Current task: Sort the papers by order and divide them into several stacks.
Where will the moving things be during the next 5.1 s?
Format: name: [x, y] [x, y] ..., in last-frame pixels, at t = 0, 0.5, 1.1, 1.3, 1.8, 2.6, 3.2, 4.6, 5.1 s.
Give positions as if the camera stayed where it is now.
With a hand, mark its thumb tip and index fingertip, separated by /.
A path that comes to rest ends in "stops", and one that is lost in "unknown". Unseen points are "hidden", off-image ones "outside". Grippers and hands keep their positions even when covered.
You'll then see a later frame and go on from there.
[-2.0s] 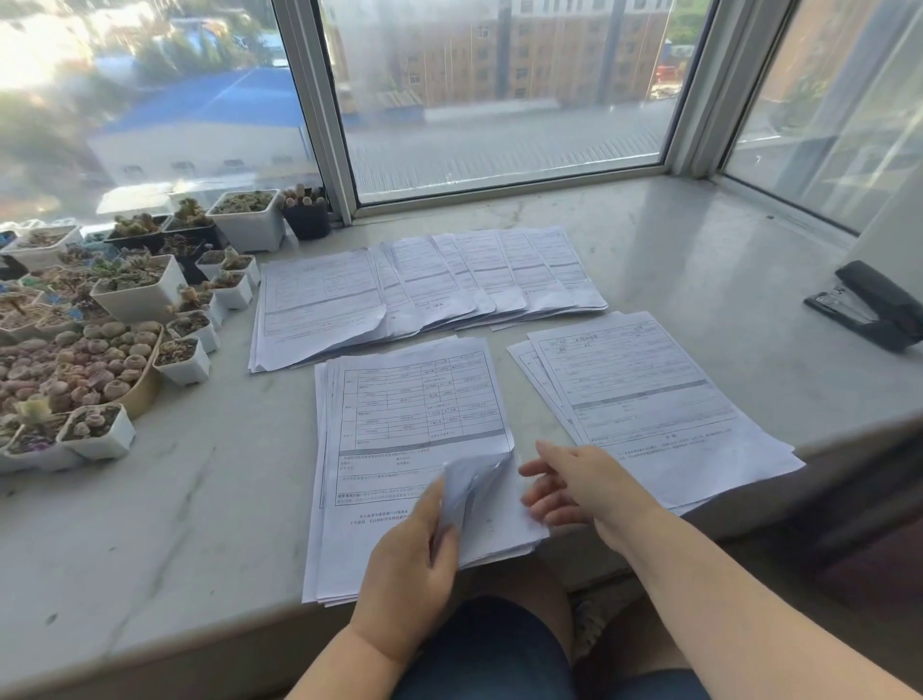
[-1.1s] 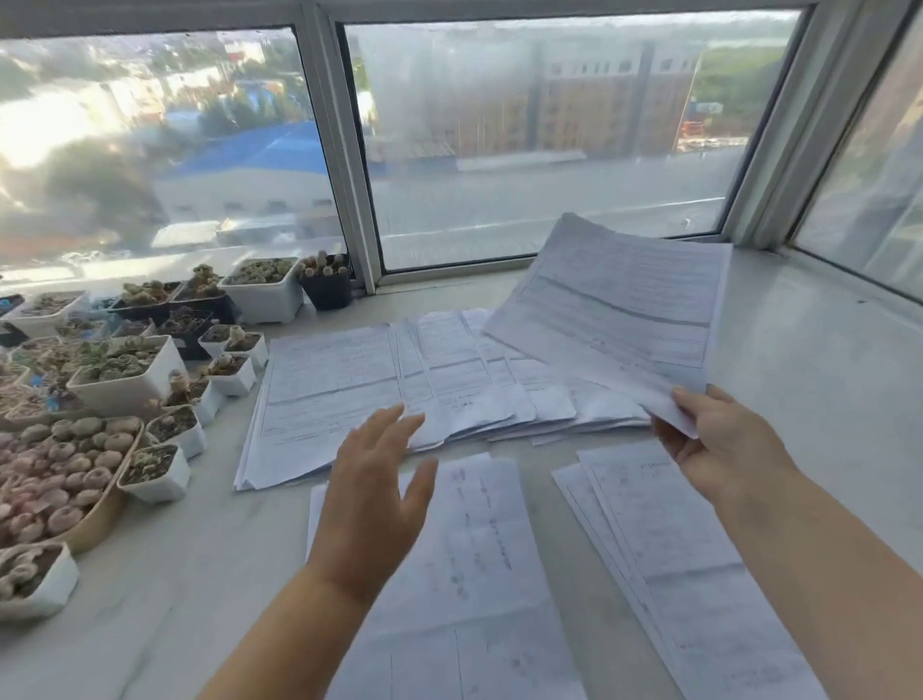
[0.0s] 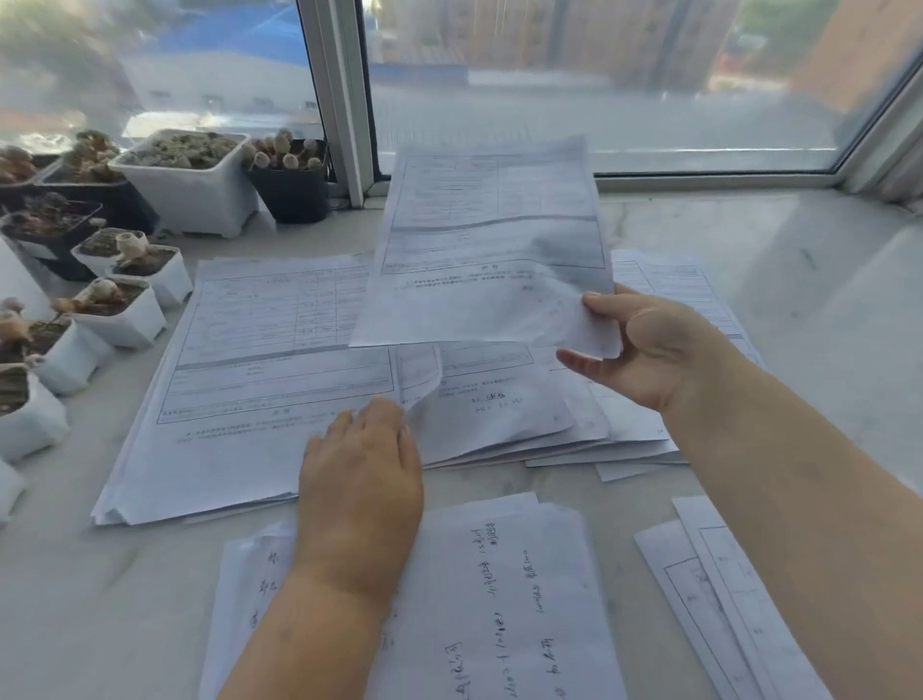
printed form sheet: [490, 245] [416, 261] [501, 353] [449, 332] [455, 345] hidden hidden hidden hidden
creased sheet with handwritten notes: [476, 635] [476, 635] [476, 635] [476, 635] [476, 635] [476, 635] [421, 660] [429, 691] outside
printed forms with curled corner: [274, 375] [258, 377] [291, 318] [299, 311] [285, 363] [284, 351] stops
left hand: [397, 418]/[402, 435] [465, 442]/[381, 386] [269, 426]/[293, 423] [278, 422]/[289, 393] [433, 428]/[430, 419] outside outside outside unknown
right hand: [574, 308]/[561, 285] [437, 318]/[421, 301] [608, 386]/[585, 386] [568, 345]/[547, 347] [500, 367]/[498, 363] outside outside outside outside

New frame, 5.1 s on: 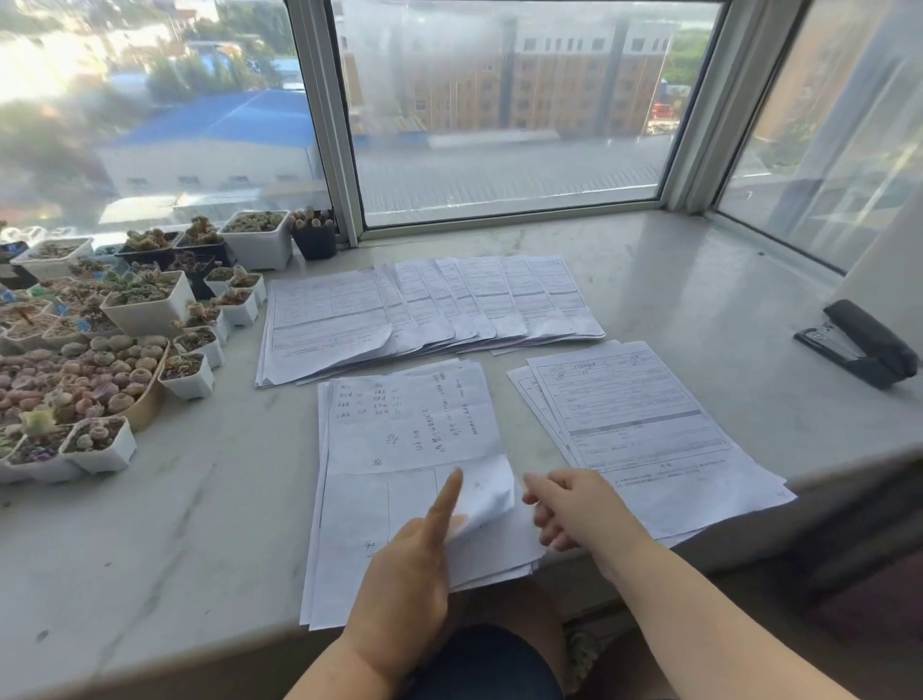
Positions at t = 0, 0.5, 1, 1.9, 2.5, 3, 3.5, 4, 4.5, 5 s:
creased sheet with handwritten notes: [415, 469] [511, 411] [563, 367] [585, 411] [622, 436] [633, 425] stops
printed form sheet: hidden [367, 457] [367, 457] [367, 457] [367, 457] [403, 466] [417, 466] stops
left hand: [448, 557]/[459, 467] [519, 534]/[502, 470] [590, 431]/[609, 398] [632, 472]/[660, 424] [702, 521]/[675, 462] [525, 553]/[521, 535] [486, 567]/[487, 551] [468, 525]/[446, 560] [498, 566]/[488, 540] [500, 567]/[493, 539]
right hand: [522, 471]/[528, 503] [607, 468]/[586, 466] [819, 389]/[782, 401] [725, 445]/[714, 455] [762, 485]/[750, 486] [579, 523]/[575, 540] [528, 531]/[534, 519] [525, 518]/[509, 529] [522, 517]/[505, 527] [519, 538]/[505, 487]

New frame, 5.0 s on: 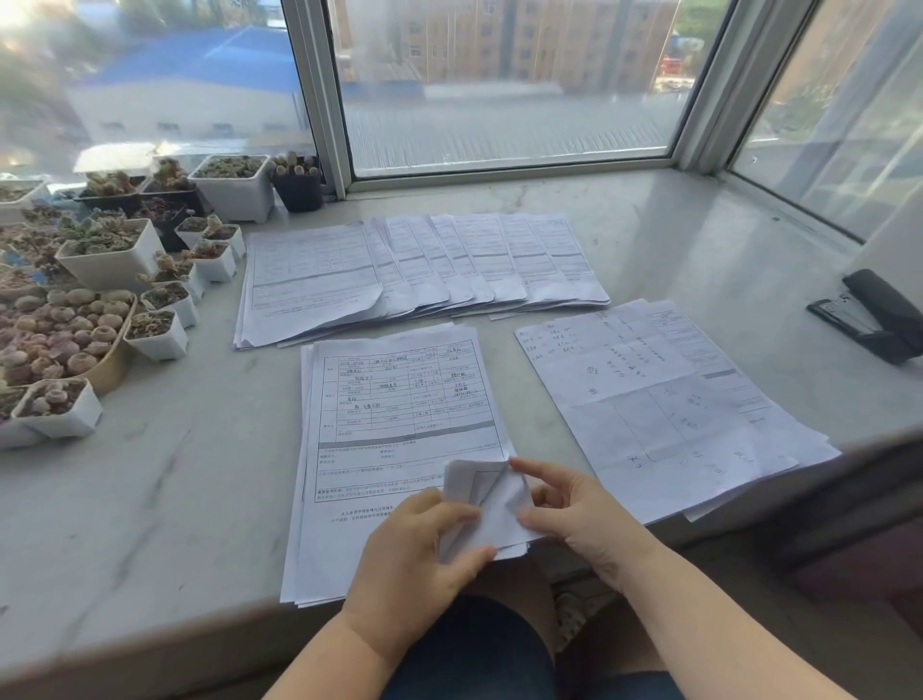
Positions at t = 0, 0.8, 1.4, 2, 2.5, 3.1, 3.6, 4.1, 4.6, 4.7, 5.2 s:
printed form sheet: [408, 437] [408, 436] [407, 419] [645, 230] [703, 211] [679, 201] [547, 204] [585, 180] [526, 255] [514, 264] [542, 279]
left hand: [495, 547]/[487, 517] [458, 542]/[470, 493] [398, 560]/[435, 503] [526, 353]/[533, 300] [572, 307]/[559, 264] [567, 296]/[553, 282] [523, 285]/[528, 276] [489, 295]/[494, 258] [462, 256]/[460, 242] [482, 263]/[483, 238] [487, 297]/[520, 283]
right hand: [515, 515]/[501, 462] [522, 505]/[504, 487] [510, 488]/[479, 472] [699, 312]/[694, 299] [728, 257]/[728, 243] [709, 243]/[704, 233] [587, 252]/[585, 244] [618, 238]/[618, 220] [600, 259]/[589, 247] [578, 273]/[568, 260] [572, 285]/[566, 278]

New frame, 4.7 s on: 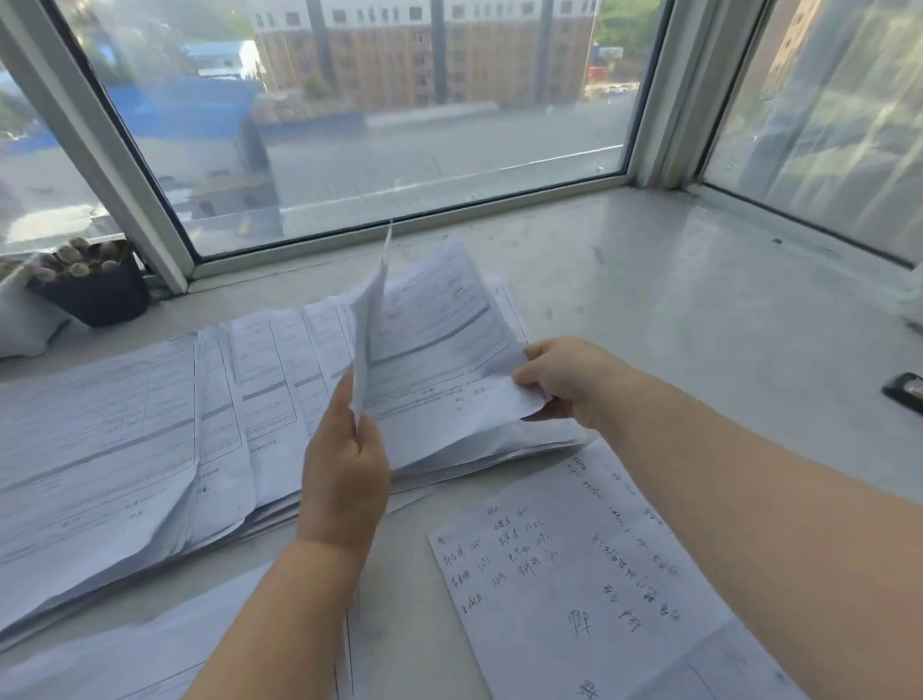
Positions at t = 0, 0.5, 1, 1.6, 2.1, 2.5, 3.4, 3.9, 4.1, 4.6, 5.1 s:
printed form sheet: [440, 354] [488, 366] hidden hidden hidden hidden hidden hidden hidden hidden hidden
printed form sheet: [144, 657] [144, 657] [144, 657] outside outside outside outside [438, 271] [409, 235] [273, 293] [252, 264]
printed forms with curled corner: [94, 455] [94, 455] [94, 455] [94, 455] [94, 455] [94, 455] [94, 455] [94, 455] [94, 455] [102, 457] [70, 445]
left hand: [359, 411]/[358, 363] [382, 458]/[437, 420] [418, 491]/[435, 420] unknown
right hand: [527, 389]/[507, 376] [521, 409]/[510, 393] [619, 557]/[594, 546] outside outside outside outside [433, 525]/[404, 526] [332, 414]/[322, 395] [234, 412]/[252, 397] [223, 415]/[212, 406]

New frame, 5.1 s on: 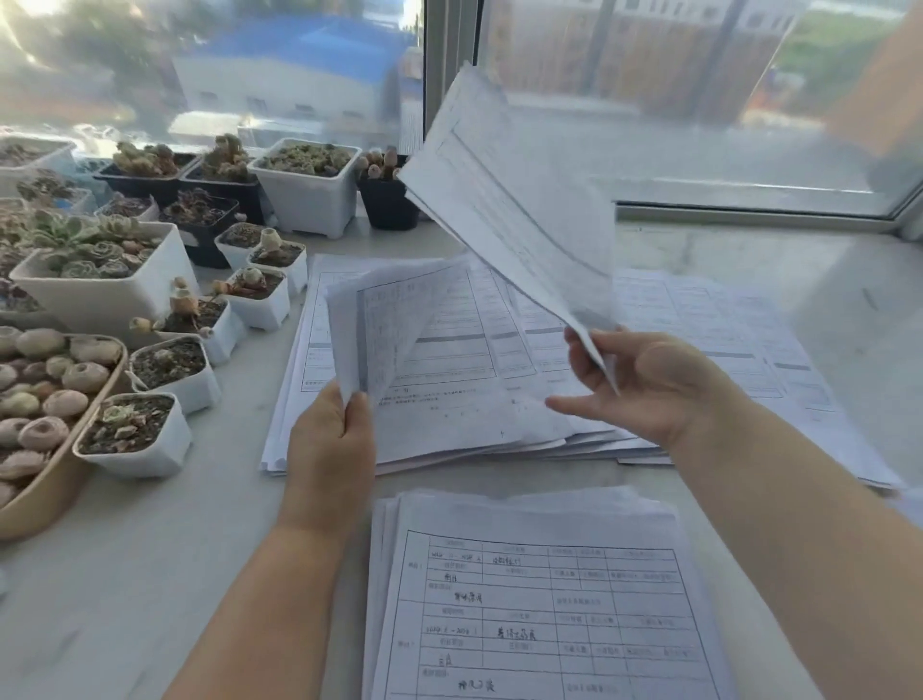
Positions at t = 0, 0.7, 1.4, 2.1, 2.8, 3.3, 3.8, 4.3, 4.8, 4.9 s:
printed form sheet: [519, 209] [534, 198] [472, 365] [487, 384] hidden hidden hidden hidden hidden hidden
printed form sheet: [548, 635] [548, 635] [548, 635] [548, 635] [548, 635] [548, 635] [548, 635] [500, 651] stops
printed forms with curled corner: [382, 325] [366, 303] [392, 333] [388, 338] [401, 345] stops
left hand: [357, 388]/[373, 412] [345, 386]/[360, 406] [392, 396]/[409, 368] [404, 395]/[404, 436] [425, 410]/[436, 426] outside outside outside outside outside
right hand: [577, 343]/[568, 332] [566, 315]/[570, 283] [501, 375]/[497, 359] [473, 359]/[500, 387] [634, 400]/[602, 430] outside outside outside outside outside

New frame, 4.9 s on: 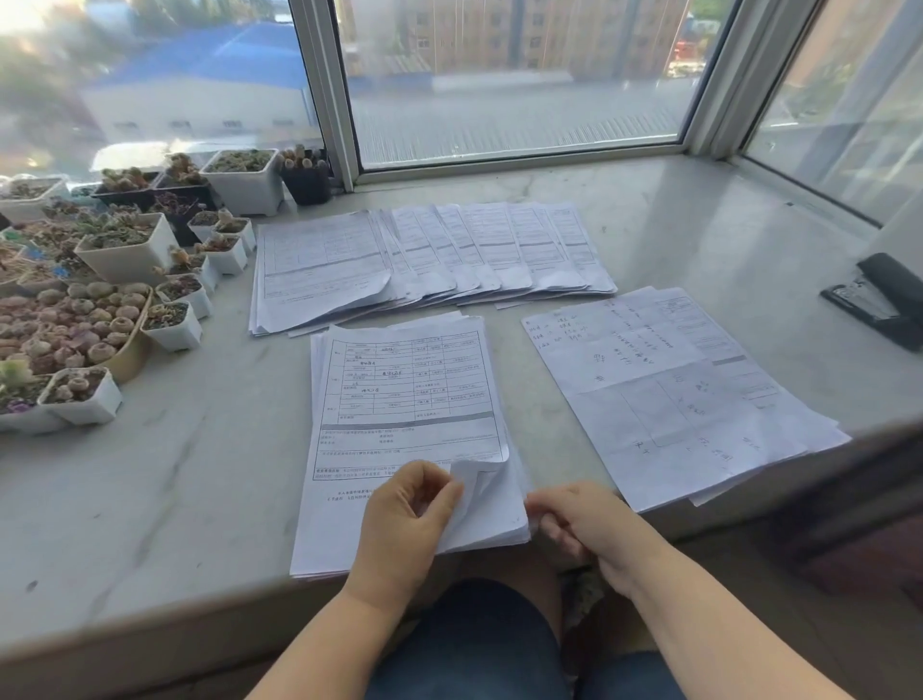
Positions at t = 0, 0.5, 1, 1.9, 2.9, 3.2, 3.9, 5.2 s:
printed form sheet: [408, 423] [408, 424] [409, 423] [586, 206] [424, 195] [387, 194] [396, 223] [409, 242]
printed forms with curled corner: [322, 270] [322, 270] [322, 270] [322, 270] [323, 265] [324, 264] [309, 212] [333, 245]
left hand: [458, 485]/[448, 494] [480, 525]/[477, 511] [475, 528]/[474, 492] [421, 320]/[410, 269] [413, 301]/[411, 277] [396, 288]/[398, 265] [313, 256]/[318, 256] [393, 269]/[394, 284]
right hand: [517, 495]/[527, 528] [496, 489]/[506, 516] [499, 462]/[498, 488] [621, 269]/[618, 246] [448, 241]/[445, 228] [421, 244]/[416, 232] [453, 249]/[434, 242] [473, 271]/[465, 267]

